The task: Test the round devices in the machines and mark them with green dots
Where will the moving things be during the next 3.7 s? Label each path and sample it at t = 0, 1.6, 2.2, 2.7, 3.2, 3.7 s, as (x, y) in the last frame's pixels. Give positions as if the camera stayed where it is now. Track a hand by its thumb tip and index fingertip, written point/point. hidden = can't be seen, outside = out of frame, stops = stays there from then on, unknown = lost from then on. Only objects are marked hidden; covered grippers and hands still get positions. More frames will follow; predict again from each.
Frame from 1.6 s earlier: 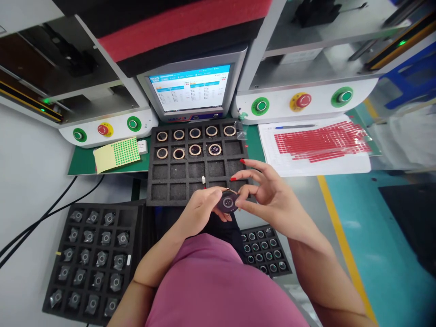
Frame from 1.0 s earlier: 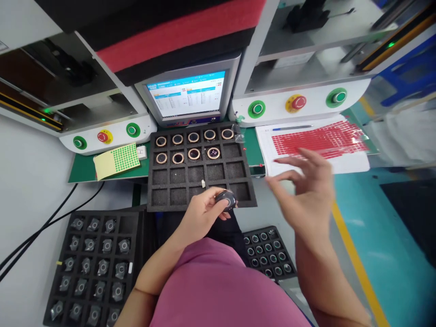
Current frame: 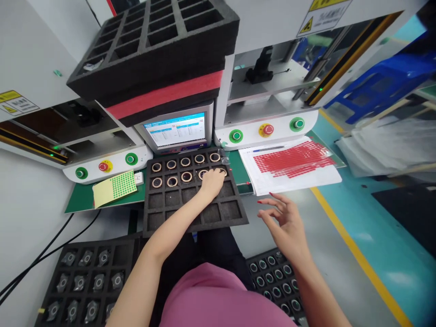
round black device in clear film: (104, 257) (109, 251) (192, 233) (107, 251) (107, 262) (99, 247)
left hand: (221, 178)/(223, 178) (118, 241)/(117, 247) (201, 235)/(202, 228) (111, 242)/(110, 248) (100, 265)/(100, 268) (105, 241)/(106, 241)
right hand: (261, 210)/(271, 198) (224, 220)/(230, 205) (204, 226)/(205, 206) (241, 205)/(251, 192) unknown

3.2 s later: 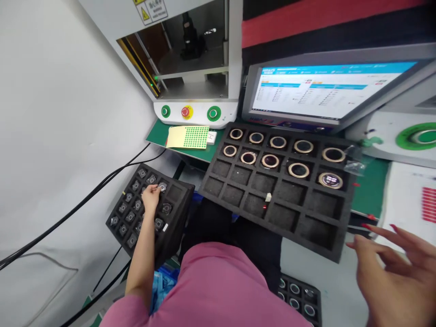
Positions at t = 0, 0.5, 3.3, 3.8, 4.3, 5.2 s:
round black device in clear film: (163, 186) (164, 175) (162, 182) stops
left hand: (158, 185)/(157, 187) (169, 172)/(168, 172) (213, 175)/(218, 176) (223, 178)/(225, 179) (218, 184)/(221, 185) (213, 182)/(214, 182)

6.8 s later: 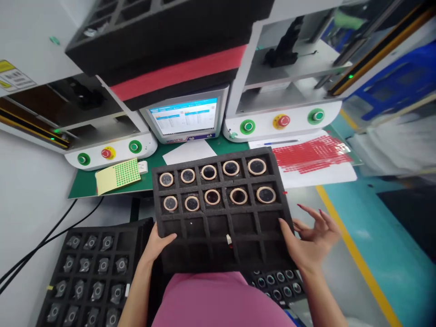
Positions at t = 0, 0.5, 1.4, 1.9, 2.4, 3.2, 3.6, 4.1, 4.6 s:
round black device with gold rim: (266, 194) (313, 232) outside (312, 241) (226, 172) (228, 168) stops
black foam tray of gold-rimmed devices: (218, 214) (254, 234) (311, 314) (248, 238) (190, 194) (195, 185) stops
yellow sheet of green dot stickers: (118, 175) (118, 175) (118, 175) (118, 175) (118, 175) (118, 179) (118, 178) (133, 195) (205, 190)
left hand: (176, 233)/(167, 220) (196, 238)/(193, 221) (228, 242)/(238, 229) (184, 224)/(189, 211) (146, 203)/(150, 196) (111, 191)/(106, 191) (110, 187)/(94, 187) (130, 201)/(128, 189) (195, 210)/(198, 210)
right hand: (277, 221)/(315, 215) (320, 265)/(382, 278) outside (353, 304)/(369, 297) (241, 199)/(258, 192) (246, 184)/(257, 184) (223, 184)/(224, 184) (220, 200)/(227, 182) (217, 192)/(236, 172)

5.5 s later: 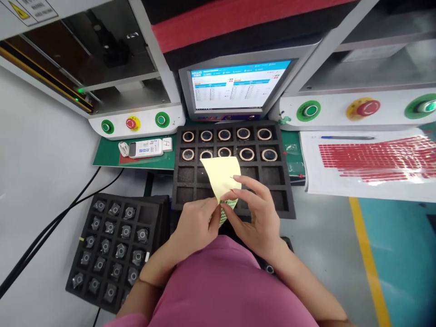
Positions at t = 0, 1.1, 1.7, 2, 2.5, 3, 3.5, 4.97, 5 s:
yellow sheet of green dot stickers: (223, 184) (155, 201) (149, 199) (158, 201) (179, 201) (191, 186) (173, 185) (168, 196) (170, 196)
left hand: (217, 206)/(220, 217) (152, 200)/(157, 207) (147, 201)/(151, 211) (155, 201)/(160, 210) (177, 201)/(185, 212) (186, 194)/(191, 205) (164, 192)/(171, 203) (160, 197)/(162, 212) (162, 197)/(165, 212)
right hand: (230, 202)/(231, 191) (191, 160)/(191, 143) (187, 160)/(181, 145) (181, 163)/(179, 145) (181, 196)/(168, 187) (190, 193)/(177, 187) (193, 164)/(189, 156) (183, 169)/(182, 153) (183, 178)/(179, 162)

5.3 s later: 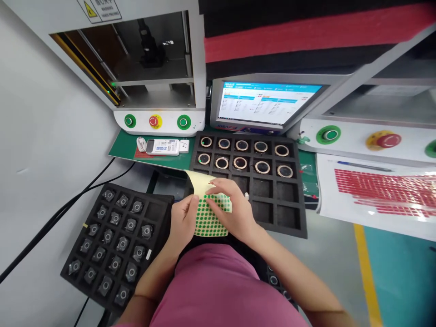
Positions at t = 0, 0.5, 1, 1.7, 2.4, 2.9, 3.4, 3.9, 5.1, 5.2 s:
yellow sheet of green dot stickers: (210, 203) (212, 193) (209, 193) (185, 190) (187, 193) (197, 200) (199, 193) (189, 197) (201, 197) (203, 198)
left hand: (199, 195)/(197, 214) (204, 198)/(202, 217) (201, 198)/(199, 215) (173, 190)/(172, 207) (177, 191)/(175, 208) (187, 195)/(184, 215) (190, 196)/(187, 217) (176, 193)/(173, 210) (202, 201)/(200, 192) (206, 202)/(204, 192)
right hand: (210, 197)/(209, 183) (217, 198)/(214, 187) (214, 197)/(211, 189) (222, 161)/(227, 148) (219, 162)/(220, 146) (201, 196)/(197, 184) (204, 195)/(202, 183) (222, 149)/(230, 137) (219, 183)/(223, 168) (218, 193)/(220, 181)

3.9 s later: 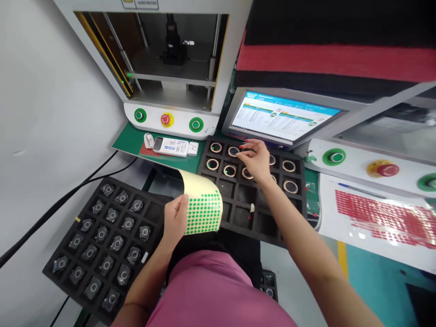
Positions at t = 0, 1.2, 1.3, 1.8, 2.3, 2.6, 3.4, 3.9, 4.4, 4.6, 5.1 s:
yellow sheet of green dot stickers: (202, 202) (214, 204) (216, 205) (232, 215) (232, 210) (225, 207) (249, 207) (239, 204) (223, 207) (219, 207) (223, 201)
left hand: (188, 196)/(182, 213) (216, 208)/(212, 198) (220, 210)/(217, 198) (237, 216)/(235, 207) (231, 213)/(227, 207) (231, 211)/(221, 195) (254, 216)/(244, 206) (243, 213)/(233, 201) (220, 209)/(217, 202) (216, 206)/(215, 203) (220, 203)/(219, 200)
right hand: (236, 156)/(244, 145) (237, 191)/(245, 177) (235, 202)/(241, 190) (243, 213)/(247, 204) (243, 215)/(243, 206) (234, 217)/(225, 204) (269, 228)/(264, 219) (288, 227)/(289, 225) (252, 172)/(256, 160) (251, 173)/(253, 160) (250, 171)/(258, 156)

